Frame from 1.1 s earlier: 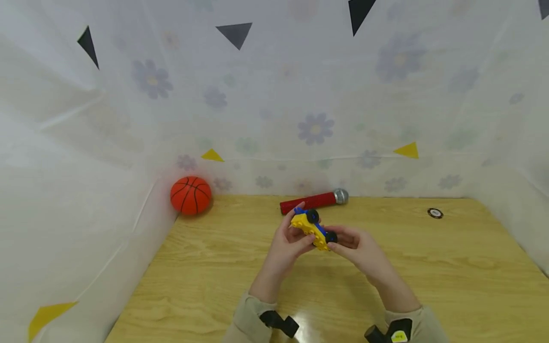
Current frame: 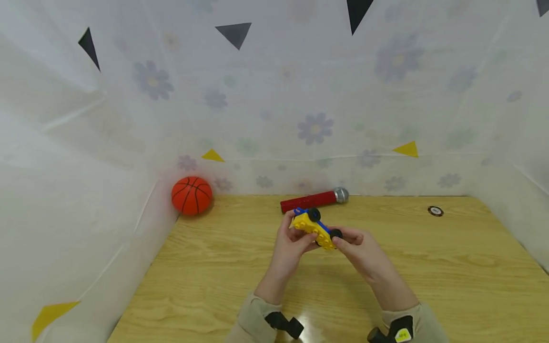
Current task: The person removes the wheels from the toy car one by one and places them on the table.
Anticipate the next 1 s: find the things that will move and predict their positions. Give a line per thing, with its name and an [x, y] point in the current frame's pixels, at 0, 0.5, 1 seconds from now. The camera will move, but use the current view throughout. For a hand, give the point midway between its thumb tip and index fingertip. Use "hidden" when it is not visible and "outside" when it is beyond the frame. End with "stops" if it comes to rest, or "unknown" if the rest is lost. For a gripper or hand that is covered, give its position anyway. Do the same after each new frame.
black toy wheel: [335, 234] [340, 234] [349, 226]
black toy wheel: [314, 215] [311, 211] [304, 207]
left hand: [315, 222] [312, 221] [305, 217]
right hand: [329, 232] [333, 233] [343, 225]

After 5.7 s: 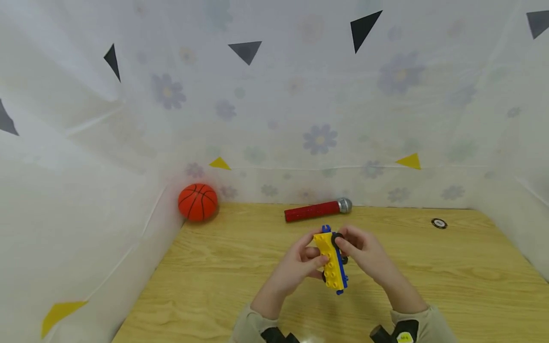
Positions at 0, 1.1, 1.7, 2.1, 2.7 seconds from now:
yellow and blue toy car: [331, 260] [335, 266] [316, 250] [315, 249] [312, 247]
black toy wheel: [337, 240] [341, 246] [355, 237] [358, 234] [364, 235]
left hand: [330, 241] [337, 248] [315, 233] stops
right hand: [337, 242] [342, 251] [359, 244] [360, 240] [367, 239]

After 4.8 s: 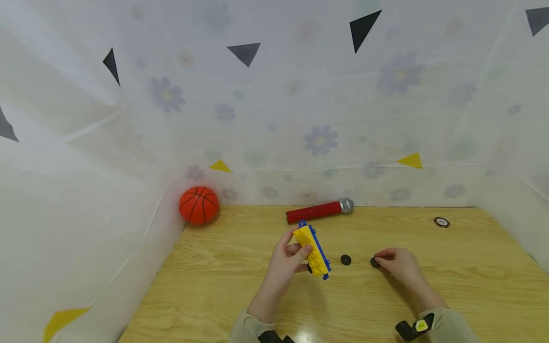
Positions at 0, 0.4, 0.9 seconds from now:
right hand: [379, 259] [383, 255] [376, 239]

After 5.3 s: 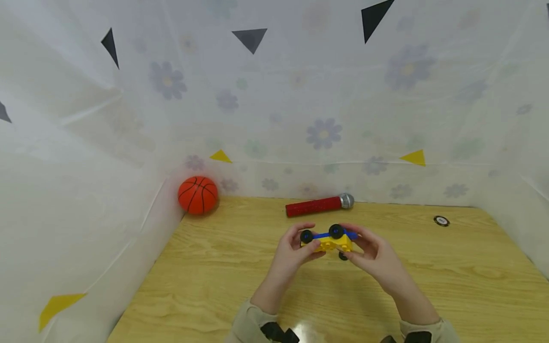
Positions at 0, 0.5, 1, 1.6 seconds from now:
black toy wheel: [336, 232] [339, 236] [345, 245] [343, 249]
left hand: [320, 232] [322, 239] [323, 243] [320, 239]

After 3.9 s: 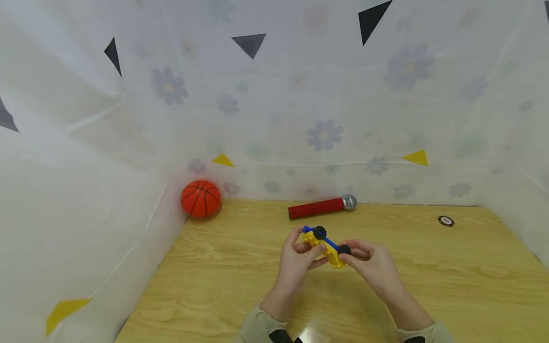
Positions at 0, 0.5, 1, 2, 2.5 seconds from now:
yellow and blue toy car: [326, 248] [326, 246] [324, 245] [322, 237] [314, 235]
black toy wheel: [344, 252] [345, 251] [343, 249] [364, 236] [370, 238]
left hand: [321, 236] [322, 234] [320, 233] [316, 224] [307, 222]
right hand: [342, 248] [342, 247] [342, 245] [359, 232] [366, 234]

